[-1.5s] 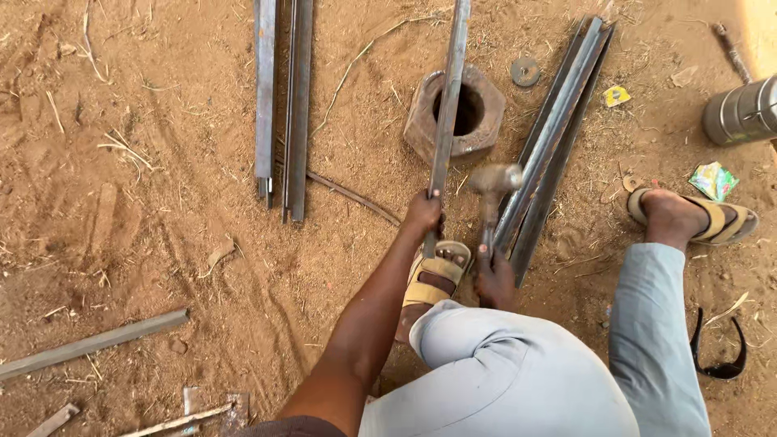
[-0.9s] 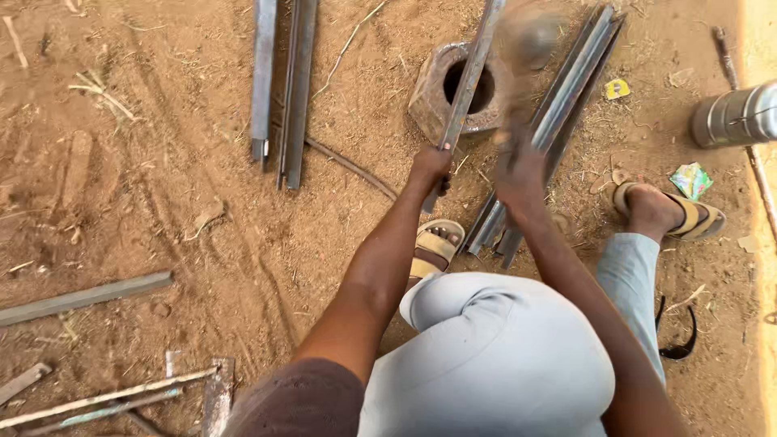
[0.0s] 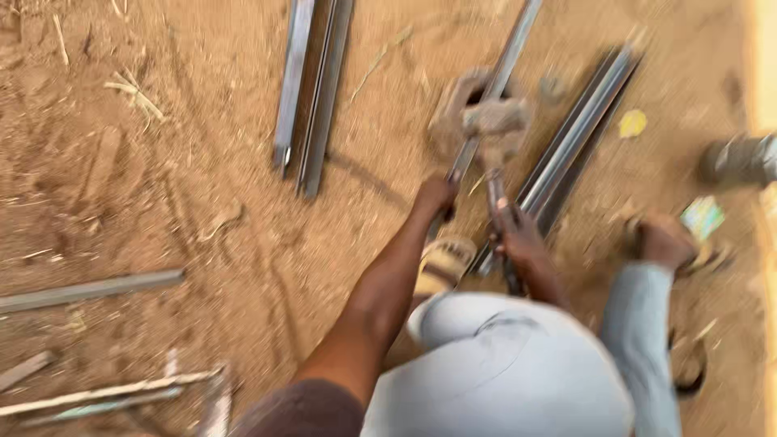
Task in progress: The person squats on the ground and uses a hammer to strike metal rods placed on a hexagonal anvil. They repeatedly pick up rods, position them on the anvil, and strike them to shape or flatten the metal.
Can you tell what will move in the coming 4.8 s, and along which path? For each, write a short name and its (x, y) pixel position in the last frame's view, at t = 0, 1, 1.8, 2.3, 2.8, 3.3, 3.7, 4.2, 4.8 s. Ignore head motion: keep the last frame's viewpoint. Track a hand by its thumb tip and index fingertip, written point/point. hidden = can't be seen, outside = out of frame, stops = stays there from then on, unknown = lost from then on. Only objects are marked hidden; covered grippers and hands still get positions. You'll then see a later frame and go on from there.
ball-peen hammer: (495, 176) (478, 227) (474, 232) (474, 229) (502, 211) (750, 91) (565, 133) (547, 105) (519, 252)
steel angle bar with rust spots: (488, 100) (517, 38) (488, 88) (453, 100) (429, 178) (436, 181) (437, 179) (432, 185) (483, 120)
left hand: (458, 160)/(452, 180) (526, 68)/(536, 80) (484, 142)/(494, 156) (433, 212)/(408, 191) (379, 248)/(377, 274) (390, 251)/(385, 278) (390, 247)/(383, 280) (386, 254)/(382, 286) (452, 212)/(432, 209)
right hand: (503, 206)/(499, 204) (640, 215)/(661, 215) (460, 256)/(468, 259) (460, 247)/(467, 251) (488, 241)/(484, 241) (638, 124)/(650, 101) (563, 157)/(548, 169) (549, 123)/(548, 120) (511, 274)/(500, 283)

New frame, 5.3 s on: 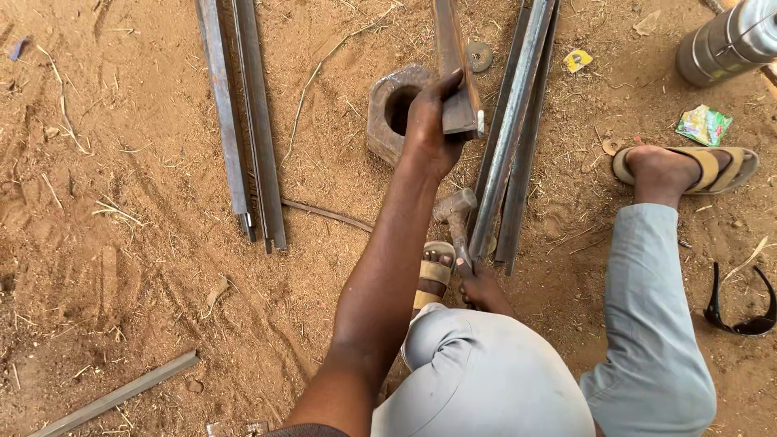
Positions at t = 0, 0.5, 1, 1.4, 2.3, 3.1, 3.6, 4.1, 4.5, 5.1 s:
ball-peen hammer: (459, 237) (462, 239) (460, 238) (546, 246) (533, 252) (538, 247) (556, 243) (555, 246) (557, 254) (555, 257)
steel angle bar with rust spots: (450, 42) (449, 45) (415, 117) (427, 85) (484, 147) (500, 134) stops
left hand: (456, 76)/(469, 81) (451, 79)/(462, 83) (400, 182)/(407, 187) (418, 191)/(411, 193) (451, 203)/(443, 200) (336, 276)/(341, 258) (307, 253)/(301, 242) (281, 196)/(261, 184) (274, 203)/(261, 189) (285, 191)/(279, 192)
right hand: (458, 259)/(456, 269) (460, 261)/(458, 268) (461, 258)/(457, 266) (537, 257)/(537, 262) (520, 256)/(521, 266) (521, 252)/(521, 256) (607, 170)/(613, 175) (621, 129)/(635, 156) (621, 150)/(628, 162) (538, 268)/(541, 275)

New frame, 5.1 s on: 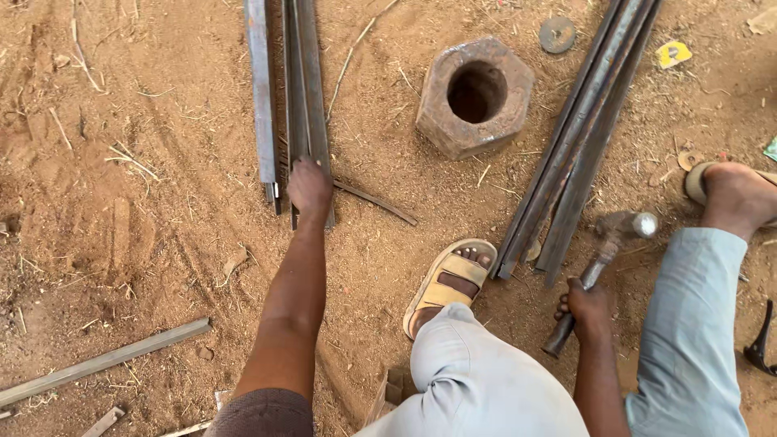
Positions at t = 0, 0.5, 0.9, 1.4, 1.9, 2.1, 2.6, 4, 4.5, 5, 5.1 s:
dark steel angle bar: (295, 85) (376, 87) (526, 55) (552, 32) (551, 41) (561, 52) (506, 78) (494, 79) (475, 109) (545, 83) (548, 68)
left hand: (317, 161)/(309, 160) (383, 176)/(378, 170) (512, 97)/(528, 107) (554, 46)/(564, 58) (550, 41)/(570, 51) (557, 42)/(575, 55) (489, 132)/(495, 131) (443, 76)/(440, 46) (405, 189)/(404, 190) (526, 111)/(548, 126) (535, 90)/(562, 105)

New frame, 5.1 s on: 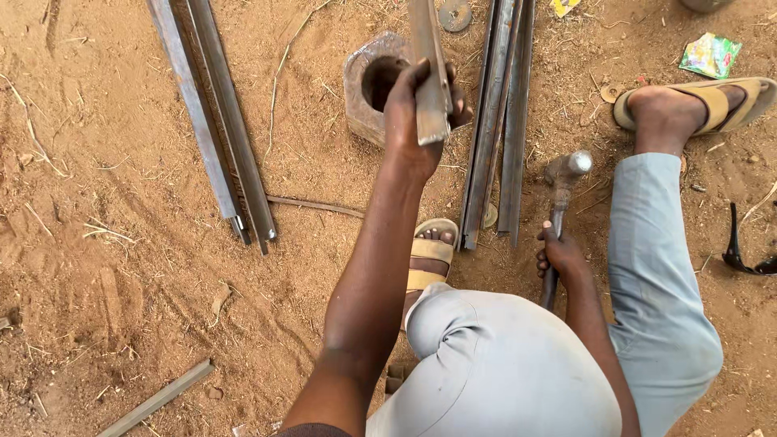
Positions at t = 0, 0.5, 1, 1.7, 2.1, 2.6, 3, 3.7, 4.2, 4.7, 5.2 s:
ball-peen hammer: (557, 216) (559, 216) (559, 216) (561, 210) (564, 205) (514, 137) (459, 55) (443, 49) outside (415, 63) (475, 161)
dark steel angle bar: (425, 42) (442, 45) (437, 48) (457, 36) (393, 83) (396, 102) (395, 126) (393, 147) (389, 163) (391, 172) (398, 127)
left hand: (422, 65)/(450, 72) (427, 39)/(450, 39) (417, 28)/(455, 35) outside (396, 116)/(403, 132) (385, 213)/(390, 233) (386, 233)/(390, 256) (379, 254)/(382, 282) (374, 279)/(378, 307) (376, 278)/(379, 305) (391, 224)/(396, 228)
right hand: (546, 226)/(540, 240) (548, 227)/(540, 240) (548, 225)/(541, 240) (551, 223)/(542, 238) (551, 220)/(551, 234) (515, 185)/(507, 191) (435, 89)/(441, 70) (448, 76)/(462, 66) (538, 14)/(529, 31) (421, 62)/(424, 82) (470, 207)/(477, 206)

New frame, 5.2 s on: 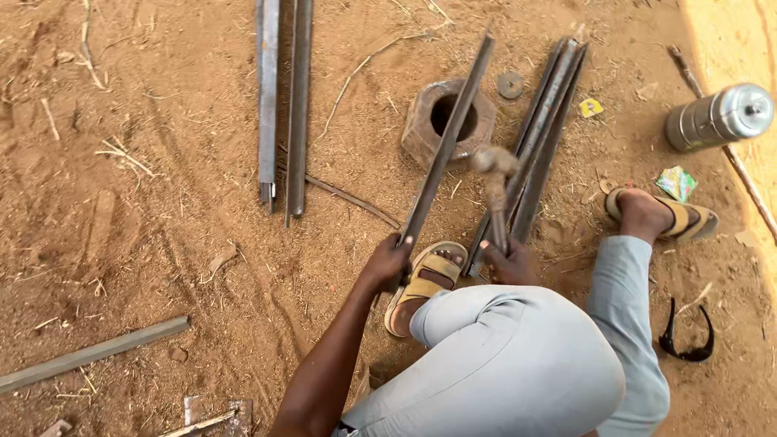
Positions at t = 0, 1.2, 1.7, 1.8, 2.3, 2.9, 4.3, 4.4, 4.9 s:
ball-peen hammer: (497, 206) (451, 240) (453, 240) (445, 238) (668, 154) (502, 117) (488, 123) (480, 140) (474, 230)
dark steel angle bar: (442, 158) (443, 138) (430, 133) (430, 133) (449, 118) (440, 111) (413, 181) (395, 172) (449, 99)
left hand: (410, 238)/(409, 244) (423, 197)/(425, 211) (410, 190)/(418, 218) (410, 190)/(415, 219) (432, 168)/(430, 201) (429, 166)/(426, 196) (376, 265)/(372, 294) (372, 260)/(368, 290) (452, 156)/(442, 160)
right hand: (482, 243)/(486, 245) (456, 248)/(446, 260) (549, 210)/(532, 216) (637, 187)/(616, 190) (625, 197)/(607, 187) (498, 165)/(497, 172) (486, 151)/(496, 153) (477, 162)/(477, 174) (668, 185)/(636, 189)

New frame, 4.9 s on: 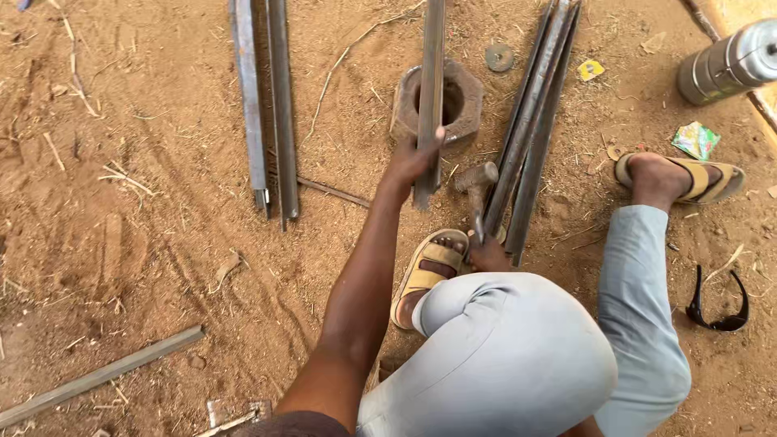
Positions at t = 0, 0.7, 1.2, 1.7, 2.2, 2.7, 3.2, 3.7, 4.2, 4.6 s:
ball-peen hammer: (477, 212) (470, 219) (469, 220) (472, 218) (472, 218) (497, 194) (681, 14) (553, 56) (467, 111) (600, 15)
dark steel angle bar: (432, 79) (453, 36) (455, 51) (481, 33) (475, 46) (436, 88) (450, 88) (442, 96) (430, 130) (419, 153)
left hand: (441, 138)/(433, 143) (451, 36)/(467, 39) (427, 48)/(465, 50) outside/(475, 7) (448, 17)/(464, 31) (434, 162)/(432, 178) (426, 165)/(422, 178) (410, 196)/(404, 208) (400, 218)/(392, 228) (381, 247)/(371, 263)
right hand: (683, 142)/(648, 150) (675, 152)/(647, 157) (673, 153)/(648, 156) (671, 152)/(649, 154) (671, 151)/(651, 152) (660, 149)/(642, 147) (607, 67)/(607, 34) (541, 100)/(540, 96) (481, 135)/(485, 140) (566, 49)/(569, 46)

